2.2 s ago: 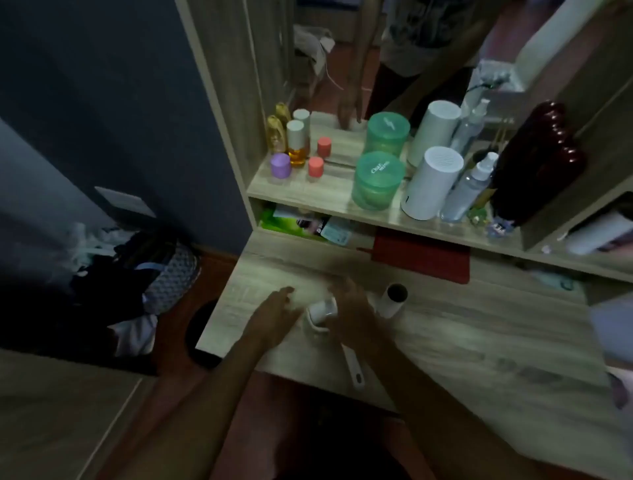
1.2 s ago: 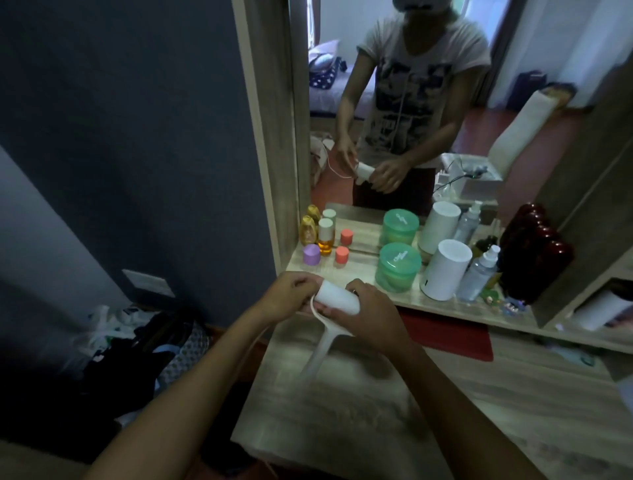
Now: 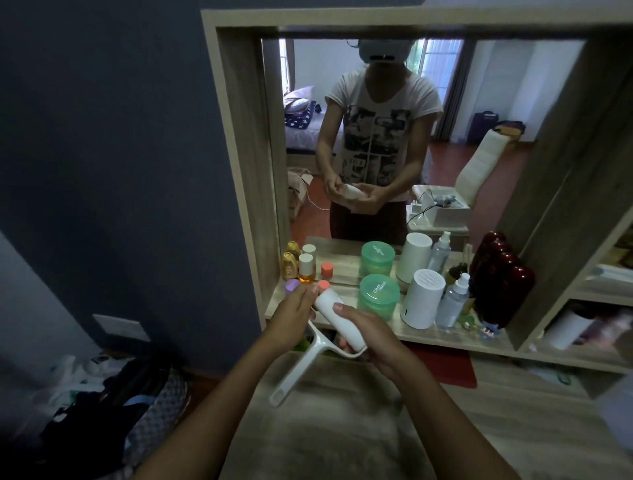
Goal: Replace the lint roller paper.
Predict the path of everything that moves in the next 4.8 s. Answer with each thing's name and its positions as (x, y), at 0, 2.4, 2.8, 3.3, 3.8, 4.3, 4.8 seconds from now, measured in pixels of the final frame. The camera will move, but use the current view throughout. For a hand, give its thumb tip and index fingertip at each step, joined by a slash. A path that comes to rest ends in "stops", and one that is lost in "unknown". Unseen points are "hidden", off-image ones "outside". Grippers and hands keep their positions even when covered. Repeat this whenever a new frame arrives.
white lint roller handle: (316, 348) (336, 417) (329, 419) stops
white lint paper roll: (339, 318) (386, 345) (349, 371) (333, 379) (346, 392) (312, 394) (285, 388)
white roller end cap: hidden (374, 319) (333, 351) (286, 387) (279, 433) stops
left hand: (314, 286)/(325, 296) (303, 400)/(302, 400) (326, 335)/(340, 340) (285, 374)/(293, 378) (281, 426)/(279, 425) (288, 368)/(300, 374) (257, 365)/(264, 373)
right hand: (334, 307)/(330, 321) (381, 328)/(375, 340) (338, 358)/(342, 366) (324, 365)/(326, 373) (337, 382)/(340, 384) (304, 389)/(305, 385) (310, 391)/(306, 394)

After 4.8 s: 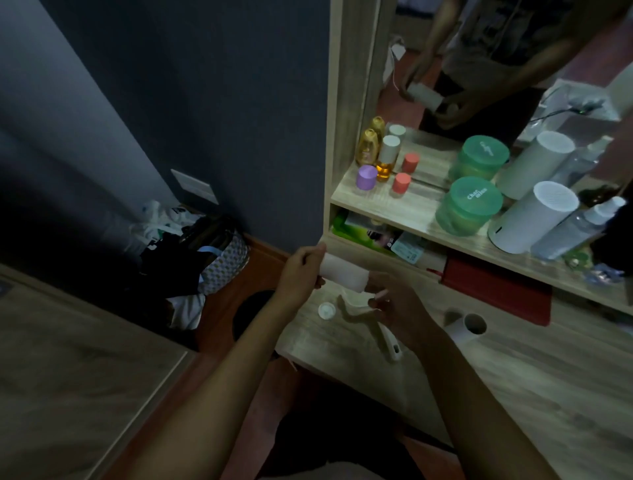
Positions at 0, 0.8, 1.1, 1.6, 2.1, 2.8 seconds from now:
white lint paper roll: (343, 272) (341, 278) (347, 277) (347, 278) (346, 270) (338, 252)
white roller end cap: (375, 292) (361, 329) (363, 326) (364, 321) (366, 315) (368, 313)
left hand: (319, 244)/(325, 254) (317, 252)/(322, 262) (324, 252)/(329, 261) (324, 252)/(329, 262) (324, 244)/(329, 256) (314, 227)/(322, 245)
right hand: (368, 282)/(363, 284) (358, 331)/(355, 326) (358, 329)/(356, 320) (363, 325)/(359, 311) (367, 319)/(360, 310) (382, 299)/(377, 282)

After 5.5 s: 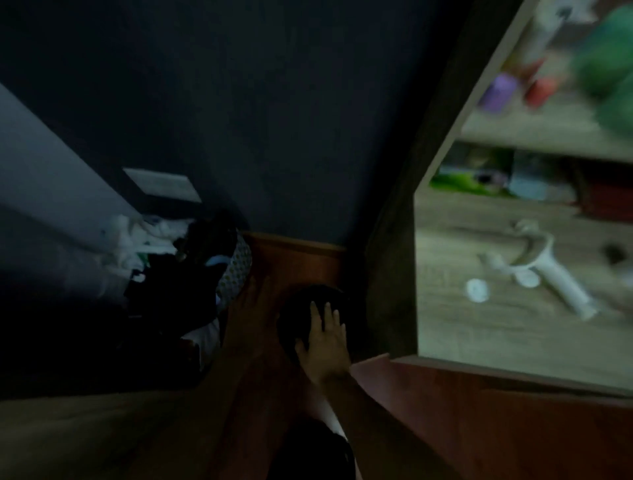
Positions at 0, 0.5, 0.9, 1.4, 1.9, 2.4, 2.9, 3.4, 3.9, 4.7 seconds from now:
white lint paper roll: (621, 272) (621, 272) (615, 262) (607, 249) (566, 224) (563, 191) (576, 180) (537, 168) (509, 196) (512, 205)
white roller end cap: (477, 290) (477, 290) (477, 290) (484, 290) (538, 226) (576, 173) (600, 167) (558, 164) (521, 190) (506, 205)
white roller end cap: (527, 277) (527, 277) (527, 277) (527, 277) (527, 277) (527, 277) (527, 277) (527, 277) (555, 251) (627, 184)
left hand: (276, 308)/(270, 271) (406, 195)/(379, 127) (542, 224)/(522, 172) (508, 300)/(492, 276) (579, 217)/(551, 225) (617, 170)/(630, 159) outside outside/(589, 143) (580, 168)/(545, 173) (569, 179)/(520, 191)
right hand: (298, 336)/(316, 299) (483, 215)/(524, 154) outside outside outside outside outside outside/(631, 191) (555, 287)/(538, 300) outside

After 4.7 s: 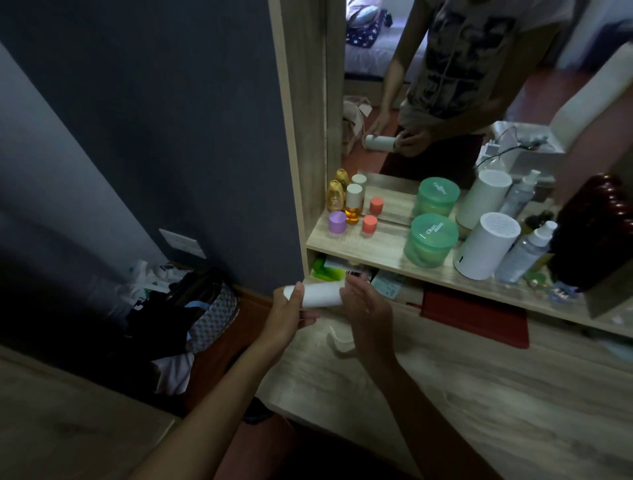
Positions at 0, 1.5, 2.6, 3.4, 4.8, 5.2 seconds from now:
white lint roller handle: (348, 347) (366, 343) (399, 305) (393, 323) (382, 320) (386, 322)
white lint paper roll: (318, 295) (314, 295) (352, 283) (366, 288) stops
white roller end cap: (346, 292) (321, 269) (356, 254) hidden hidden hidden
left hand: (300, 283)/(297, 286) (324, 279)/(327, 264) (348, 268)/(355, 252) (364, 267)/(360, 247) (354, 264)/(362, 243) (362, 272)/(370, 250)
right hand: (345, 290)/(346, 278) (353, 328)/(365, 338) (390, 287)/(396, 302) (387, 253)/(384, 275) (353, 255)/(373, 274) (361, 258)/(371, 269)

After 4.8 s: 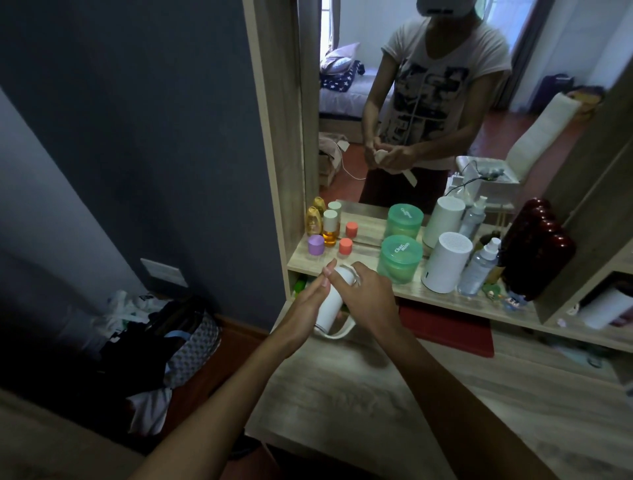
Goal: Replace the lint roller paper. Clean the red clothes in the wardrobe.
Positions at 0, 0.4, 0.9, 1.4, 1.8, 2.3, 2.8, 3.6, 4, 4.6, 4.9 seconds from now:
white lint roller handle: (351, 322) (355, 324) (357, 322) (309, 277) (143, 240) outside outside outside outside outside outside
white lint paper roll: (332, 299) (336, 301) (339, 300) (283, 253) (104, 216) outside outside outside outside hidden hidden
wooden sliding wardrobe door: (44, 450) (44, 450) (44, 450) (44, 450) (44, 450) (44, 450) outside hidden hidden hidden hidden
left hand: (328, 277)/(335, 259) (336, 284)/(342, 265) (342, 278)/(346, 258) (288, 257)/(285, 241) outside outside outside outside unknown
right hand: (327, 269)/(346, 286) (335, 272)/(344, 282) (342, 264)/(340, 268) (305, 300)/(306, 288) (135, 257)/(158, 277) outside outside outside outside outside outside

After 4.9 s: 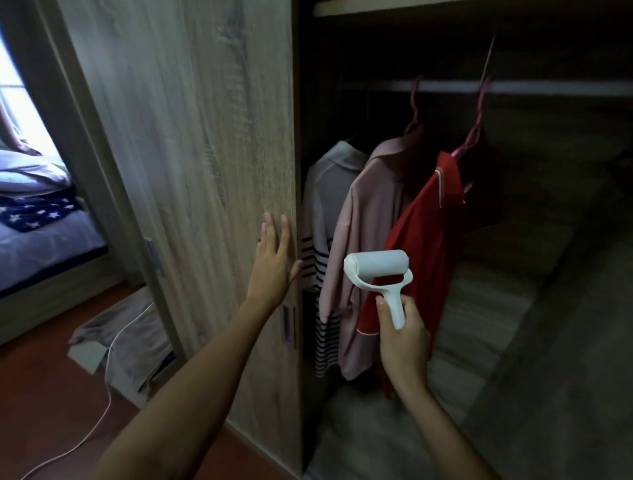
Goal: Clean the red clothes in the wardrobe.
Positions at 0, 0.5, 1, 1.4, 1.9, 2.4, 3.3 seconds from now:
white lint roller handle: (391, 294) (397, 289) (431, 273) (458, 260) (387, 253) (408, 221) (354, 288)
white lint paper roll: (378, 263) (382, 258) (416, 243) (445, 229) (375, 228) (398, 189) (345, 270)
wooden sliding wardrobe door: (203, 228) (194, 222) (223, 203) stops
red polo shirt on hanger: (430, 257) (430, 257) (430, 257) (409, 267) (383, 264) (369, 261) (364, 254)
left hand: (301, 261)/(281, 218) (284, 255)/(262, 213) (318, 249)/(302, 215) (357, 246)/(359, 253) (316, 215)/(314, 221) (308, 238)/(292, 254) (279, 225)/(280, 182)
right hand: (382, 300)/(384, 312) (385, 294)/(386, 307) (421, 278)/(421, 290) (448, 263)/(446, 276) (381, 261)/(383, 264) (398, 226)/(401, 234) (355, 299)/(358, 292)

